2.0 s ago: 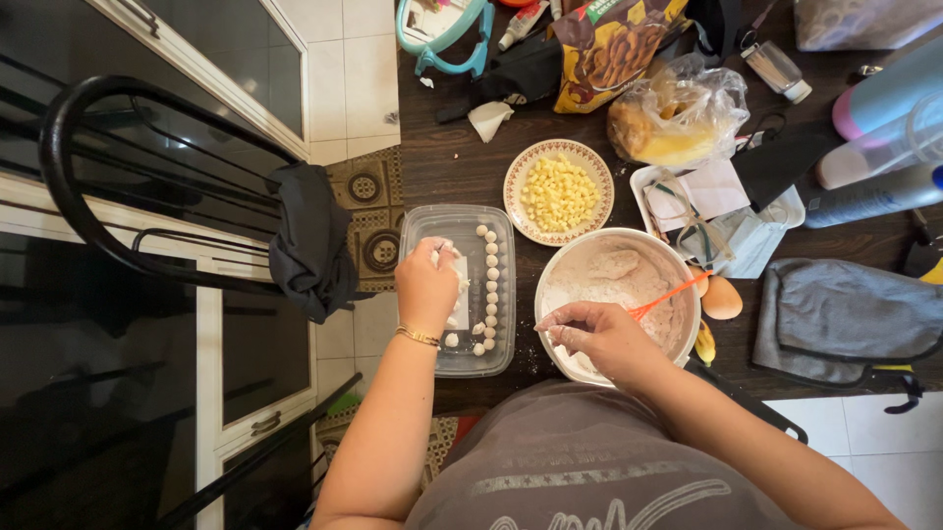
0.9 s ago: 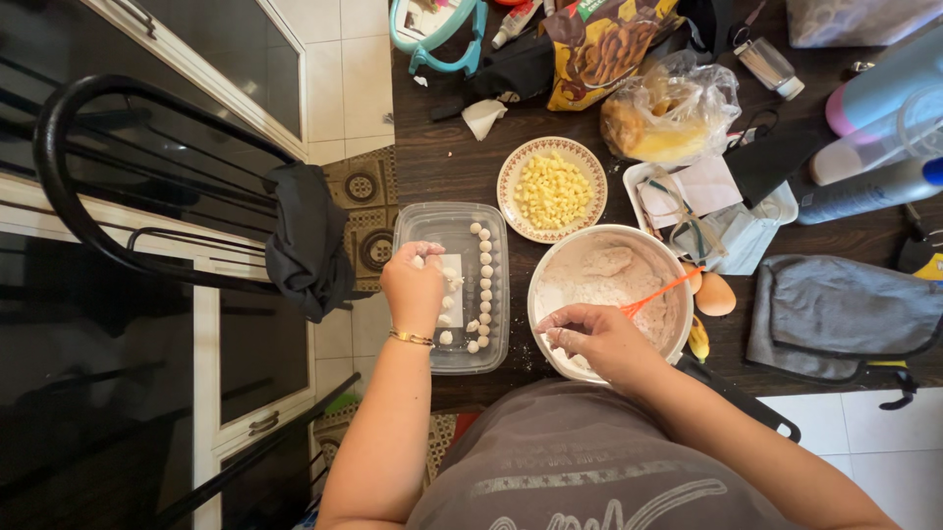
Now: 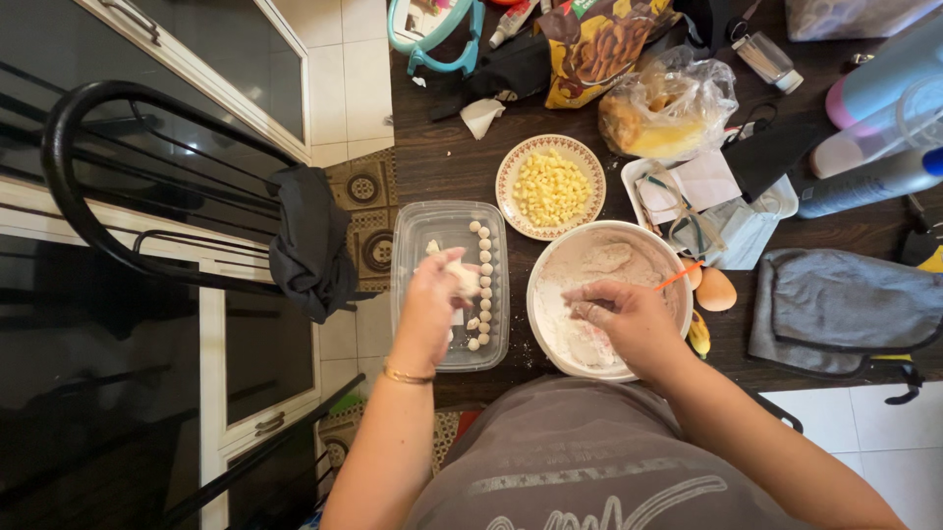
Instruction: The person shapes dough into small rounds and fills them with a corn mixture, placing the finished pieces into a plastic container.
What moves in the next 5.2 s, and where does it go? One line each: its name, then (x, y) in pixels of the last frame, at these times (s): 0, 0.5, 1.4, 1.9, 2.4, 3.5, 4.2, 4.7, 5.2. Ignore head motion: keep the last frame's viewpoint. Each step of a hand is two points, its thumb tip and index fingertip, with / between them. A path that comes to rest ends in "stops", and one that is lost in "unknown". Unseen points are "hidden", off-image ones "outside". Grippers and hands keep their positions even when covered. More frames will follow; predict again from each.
large lump of white dough: (463, 277) (539, 307) (527, 308) (550, 313) (530, 311) (521, 305) (555, 311) (598, 298) (596, 296)
orange plastic spoon: (670, 280) (670, 280) (638, 317) (676, 315) stops
left hand: (455, 271)/(463, 250) (549, 302)/(549, 287) (531, 304)/(543, 280) (543, 306)/(558, 309) (538, 314)/(547, 301) (527, 310)/(536, 293) (566, 325)/(566, 296) (605, 315)/(599, 282) (597, 320)/(588, 256)
right hand: (579, 313)/(570, 301) (589, 332)/(574, 266) (630, 284)/(624, 268) (610, 309)/(594, 293) (607, 305)/(595, 288) (561, 347)/(554, 338) (590, 304)/(591, 288) (633, 306)/(606, 285) (617, 315)/(602, 285)

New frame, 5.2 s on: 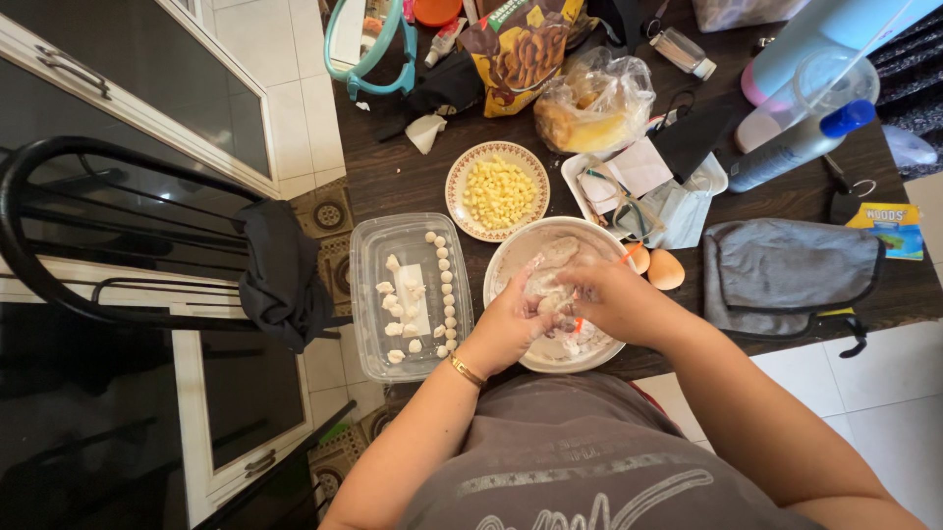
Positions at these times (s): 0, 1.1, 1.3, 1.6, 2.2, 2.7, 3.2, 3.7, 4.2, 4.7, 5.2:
large lump of white dough: (551, 294) (538, 305) (544, 306) (554, 310) (541, 303) (548, 318) (560, 317) (563, 309) (558, 324) (566, 317) (546, 316)
left hand: (555, 318)/(541, 257) (531, 311)/(528, 303) (541, 312)/(535, 310) (549, 336)/(555, 306) (553, 322)/(537, 293) (546, 324)/(535, 330) (580, 330)/(554, 308) (561, 323)/(564, 314) (557, 313)/(543, 341) (569, 328)/(566, 301) (545, 318)/(530, 327)
right hand: (572, 311)/(554, 284) (553, 332)/(556, 301) (566, 330)/(559, 300) (578, 314)/(573, 309) (579, 333)/(553, 297) (569, 311)/(555, 286) (568, 310)/(566, 304) (578, 298)/(566, 290) (573, 349)/(570, 328) (571, 325)/(565, 327) (575, 336)/(562, 300)

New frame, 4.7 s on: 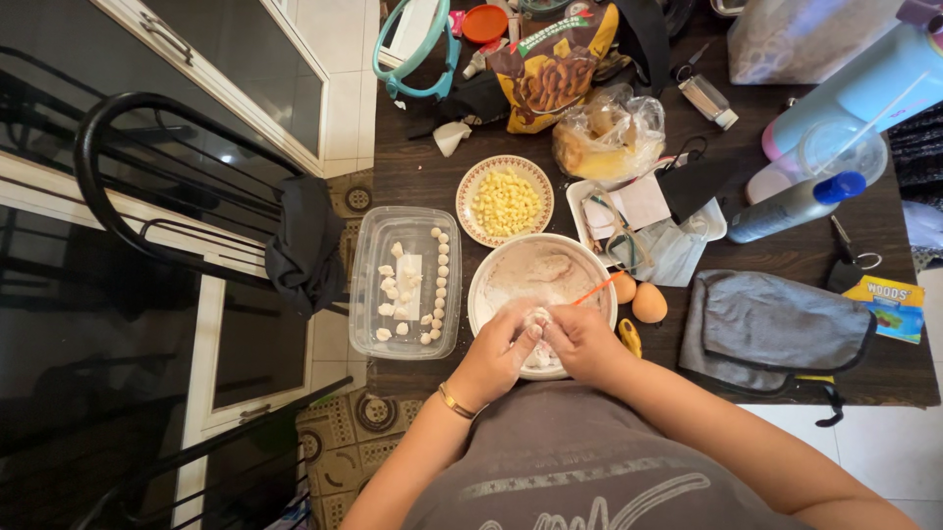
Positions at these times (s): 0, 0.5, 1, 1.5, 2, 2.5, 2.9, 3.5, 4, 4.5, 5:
large lump of white dough: (538, 319) (520, 316) (525, 319) (525, 316) (526, 329) (538, 331) (492, 319) (481, 317) (414, 306) (384, 253) (457, 296)
small dough piece: hidden hidden hidden hidden hidden hidden (597, 290) (526, 322) (451, 304) (407, 249) (419, 236)
left hand: (536, 329)/(540, 305) (519, 318)/(505, 324) (516, 321)/(521, 305) (516, 323)/(512, 309) (519, 327)/(524, 327) (526, 334)/(529, 339) (489, 313)/(502, 328) (516, 324)/(499, 319) (444, 305)/(436, 306) (397, 256)/(381, 248) (440, 295)/(459, 304)
right hand: (542, 328)/(538, 330) (541, 338)/(537, 303) (544, 328)/(539, 323) (547, 309)/(545, 334) (534, 339)/(526, 320) (558, 331)/(553, 331) (599, 292)/(584, 291) (534, 322)/(525, 299) (515, 315)/(503, 305) (507, 317)/(497, 310) (497, 318)/(494, 296)

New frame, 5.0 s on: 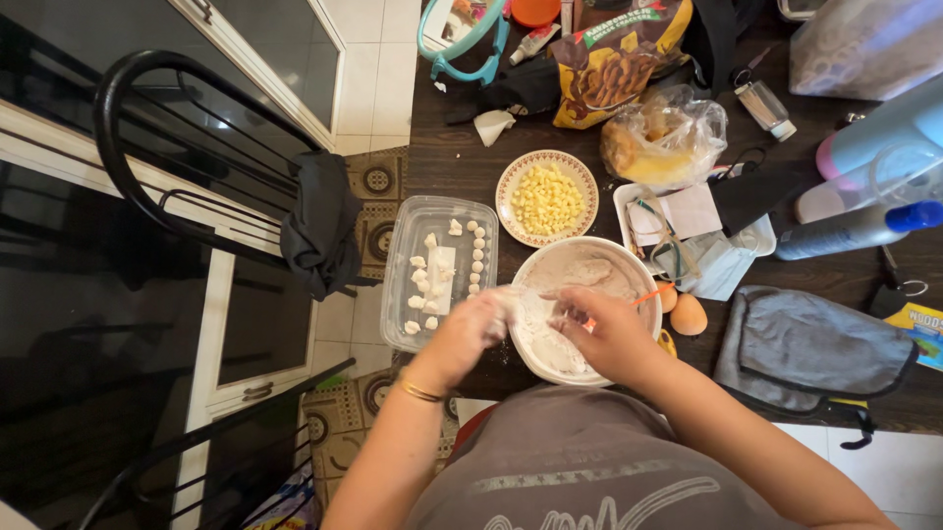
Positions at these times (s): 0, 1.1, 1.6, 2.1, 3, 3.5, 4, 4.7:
large lump of white dough: (510, 299) (592, 331) (570, 326) (578, 336) (577, 324) (534, 312) (568, 331) (536, 317)
small dough piece: hidden hidden hidden hidden (628, 330) (595, 316) (589, 328) (564, 325)
left hand: (492, 297)/(510, 306) (586, 337)/(582, 347) (577, 330)/(576, 326) (572, 337)/(570, 333) (542, 316)/(549, 325) (569, 335)/(552, 307) (585, 339)/(574, 315) (561, 326)/(558, 307)
right hand: (553, 325)/(551, 302) (608, 340)/(597, 334) (648, 286)/(620, 284) (597, 345)/(595, 338) (629, 332)/(617, 333) (628, 345)/(606, 316) (637, 366)/(589, 330) (588, 344)/(578, 285)

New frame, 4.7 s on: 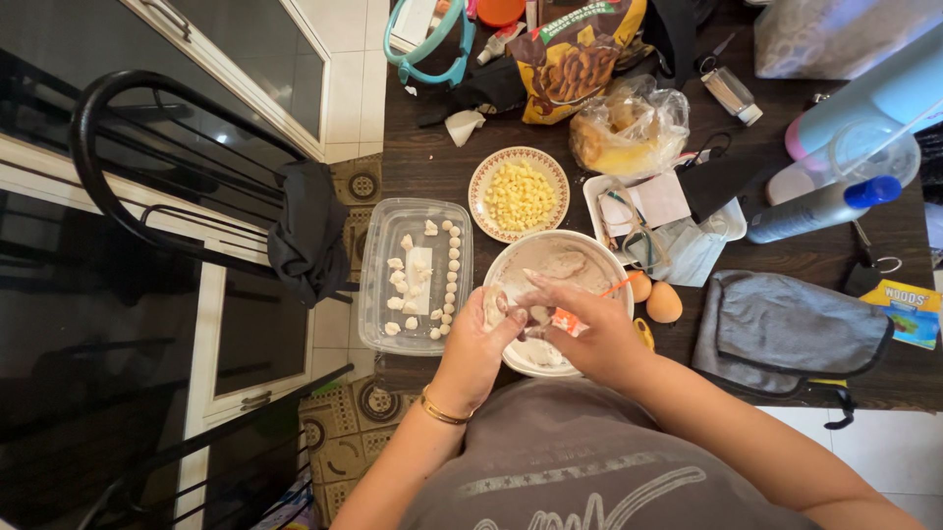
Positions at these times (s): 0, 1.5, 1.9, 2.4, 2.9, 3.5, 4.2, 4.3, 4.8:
large lump of white dough: (494, 308) (454, 301) (391, 272) (379, 253) (459, 290) (523, 340) (554, 335) stops
small dough piece: (519, 314) (486, 304) (424, 273) (410, 268) (397, 262) stops
left hand: (518, 315)/(515, 297) (485, 305)/(474, 297) (418, 281)/(408, 263) (408, 245)/(407, 249) (452, 306)/(471, 292) (510, 321)/(537, 325) (541, 324)/(545, 330) (550, 332)/(552, 340) (546, 337)/(555, 343)
right hand: (543, 331)/(527, 273) (547, 317)/(533, 311) (536, 320)/(525, 314) (531, 326)/(524, 318) (530, 311)/(524, 290) (547, 342)/(539, 326) (564, 350)/(559, 322) (565, 353)/(566, 337) (576, 351)/(569, 348)

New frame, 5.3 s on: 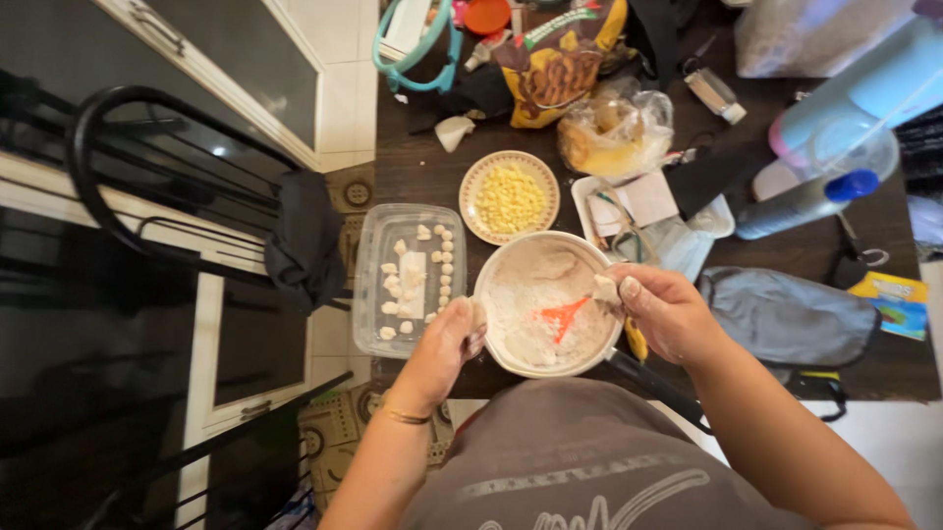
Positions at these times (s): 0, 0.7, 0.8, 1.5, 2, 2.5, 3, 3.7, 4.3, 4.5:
large lump of white dough: (477, 314) (468, 299) (444, 297) (359, 239) (472, 304) (531, 341) (538, 341) (499, 301) (510, 315) (512, 316)
small dough piece: (606, 290) (507, 321) (480, 317) (395, 238) stops
left hand: (477, 311)/(486, 327) (509, 313)/(496, 290) (482, 306)/(469, 290) (382, 238)/(370, 237) (469, 309)/(482, 313) (530, 336)/(530, 350) (523, 339)/(524, 356) (520, 317)/(525, 301) (526, 328)/(522, 297) (517, 328)/(515, 301)
right hand: (631, 288)/(604, 284) (580, 309)/(546, 288) (588, 307)/(562, 282) (561, 326)/(540, 311) (541, 326)/(530, 303) (546, 356)/(544, 339) (565, 357)/(559, 363) (585, 340)/(558, 311) (562, 354)/(529, 321) (573, 357)/(527, 325)

